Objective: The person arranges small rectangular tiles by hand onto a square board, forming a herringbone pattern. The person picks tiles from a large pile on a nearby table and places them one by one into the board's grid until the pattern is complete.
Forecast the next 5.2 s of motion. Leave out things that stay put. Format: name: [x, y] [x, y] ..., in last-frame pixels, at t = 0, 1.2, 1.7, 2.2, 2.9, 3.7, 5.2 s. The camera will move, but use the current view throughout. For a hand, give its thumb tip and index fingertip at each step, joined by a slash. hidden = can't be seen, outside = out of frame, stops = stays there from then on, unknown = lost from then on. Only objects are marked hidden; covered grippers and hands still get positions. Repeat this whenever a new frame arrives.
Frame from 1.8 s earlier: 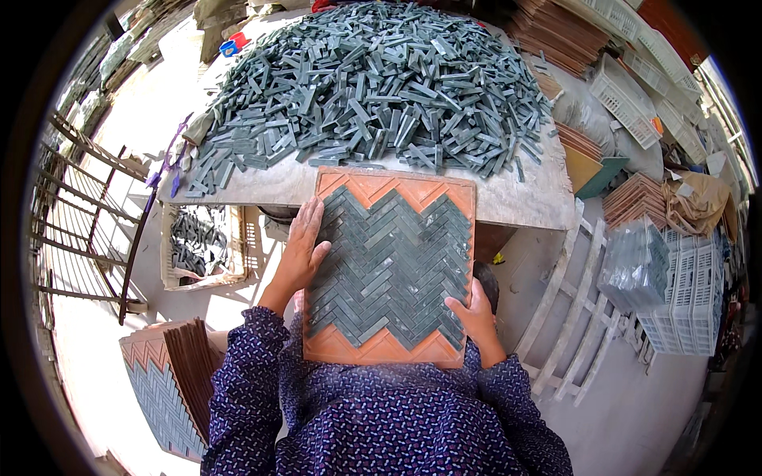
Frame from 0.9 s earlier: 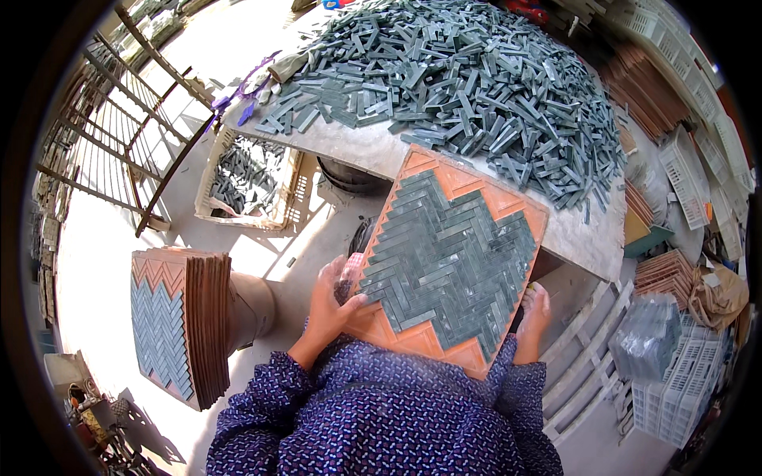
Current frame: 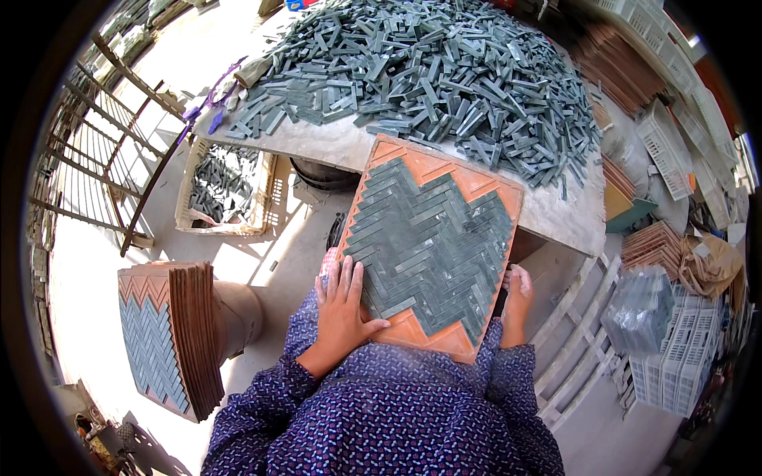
small gray-green rectangular tile: hidden hidden hidden hidden hidden [406, 277] [413, 311]
left hand: [385, 327]/[357, 264] [360, 328]/[373, 314] [361, 324]/[374, 313] [361, 321]/[370, 313] [335, 289]/[336, 283] [354, 318]/[354, 311] [380, 322]/[377, 318]
right hand: [514, 270]/[509, 265] [508, 270]/[506, 264] [508, 270]/[506, 264] [506, 271]/[506, 265] [498, 289]/[502, 283] [424, 282]/[413, 275] [412, 316]/[419, 301]

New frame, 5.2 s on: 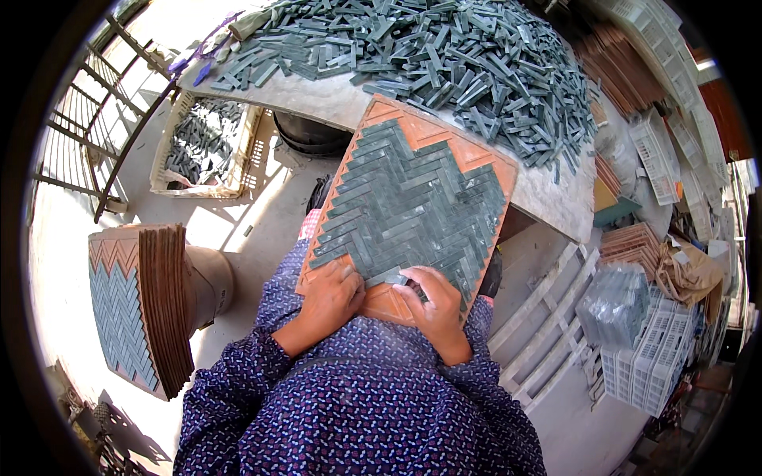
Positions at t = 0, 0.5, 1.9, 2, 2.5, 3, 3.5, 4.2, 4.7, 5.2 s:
orange board filled with herringbone tiles: [412, 209] [406, 201] [404, 203] [403, 204] [418, 213] [424, 220] [424, 216] [413, 214] stops
small gray-green rectangular tile: [399, 281] [355, 260] hidden hidden hidden hidden hidden hidden hidden hidden
left hand: [361, 291]/[358, 287] [333, 279]/[329, 274] [330, 275]/[327, 271] [329, 277]/[325, 272] [351, 286]/[353, 282] [340, 290]/[352, 281] [331, 302]/[355, 276] [323, 291]/[332, 247] [319, 288]/[326, 244] [316, 271]/[326, 226]
right hand: [397, 287]/[406, 270] [351, 269]/[356, 250] [369, 290]/[366, 269] [380, 283]/[379, 266] [401, 269]/[405, 264] [433, 263]/[437, 259] [494, 257]/[495, 255] [475, 208]/[478, 199] [478, 210]/[479, 205] [503, 281]/[501, 281]

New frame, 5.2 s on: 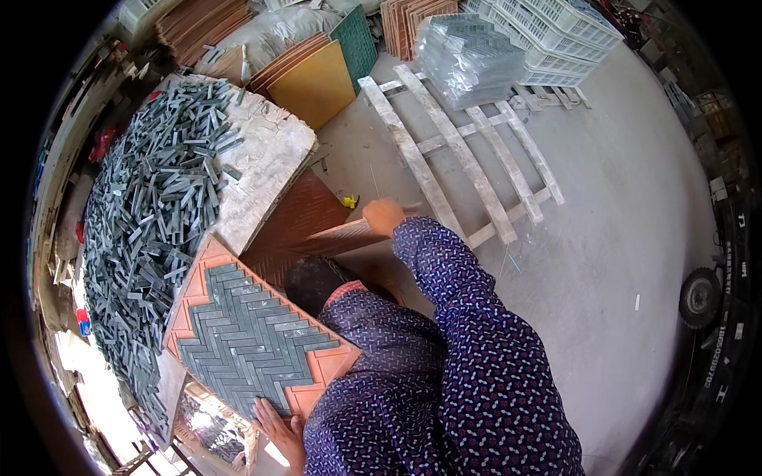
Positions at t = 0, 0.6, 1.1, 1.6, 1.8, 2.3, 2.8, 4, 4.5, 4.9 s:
orange board filled with herringbone tiles: [252, 337] [249, 344] [234, 362] [217, 405] [217, 405] hidden hidden hidden hidden hidden
empty orange herringbone mold board: [348, 236] [440, 203] [333, 140] [99, 227] [160, 379] [252, 359] [256, 351] [263, 338] [266, 332] [266, 325]
left hand: [296, 414]/[261, 398] [280, 407]/[252, 391] [284, 401]/[261, 384] [121, 436]/[140, 388] [129, 444]/[141, 406] [235, 418]/[227, 398] [244, 409]/[237, 393] [242, 393]/[243, 380] [245, 393]/[239, 377] [221, 360]/[204, 359]
right hand: [373, 216]/[375, 216] [497, 245]/[498, 236] [437, 208]/[428, 182] [196, 230]/[186, 201] [181, 283]/[171, 278] [259, 277]/[242, 270] [266, 272]/[248, 271] [300, 291]/[289, 269] [299, 282]/[288, 258] [210, 243]/[214, 229]

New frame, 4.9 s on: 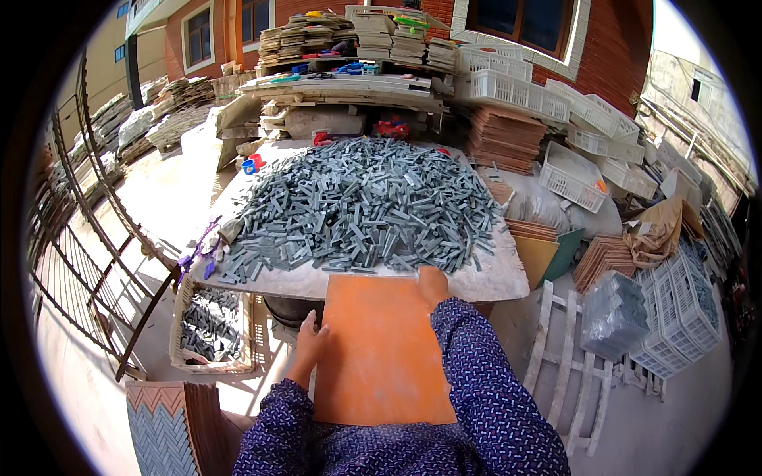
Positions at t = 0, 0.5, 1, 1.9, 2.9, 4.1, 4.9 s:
left hand: [327, 326]/[312, 311] [328, 325]/[319, 307] [324, 317]/[332, 323] [325, 309]/[331, 311] [334, 329]/[336, 325] [317, 342]/[319, 328] [333, 397]/[311, 364]
right hand: [412, 277]/[421, 274] [428, 302]/[438, 287] [391, 288]/[403, 282] [430, 322]/[419, 327] [426, 337]/[423, 327] [424, 315]/[420, 292] [426, 373]/[435, 347]

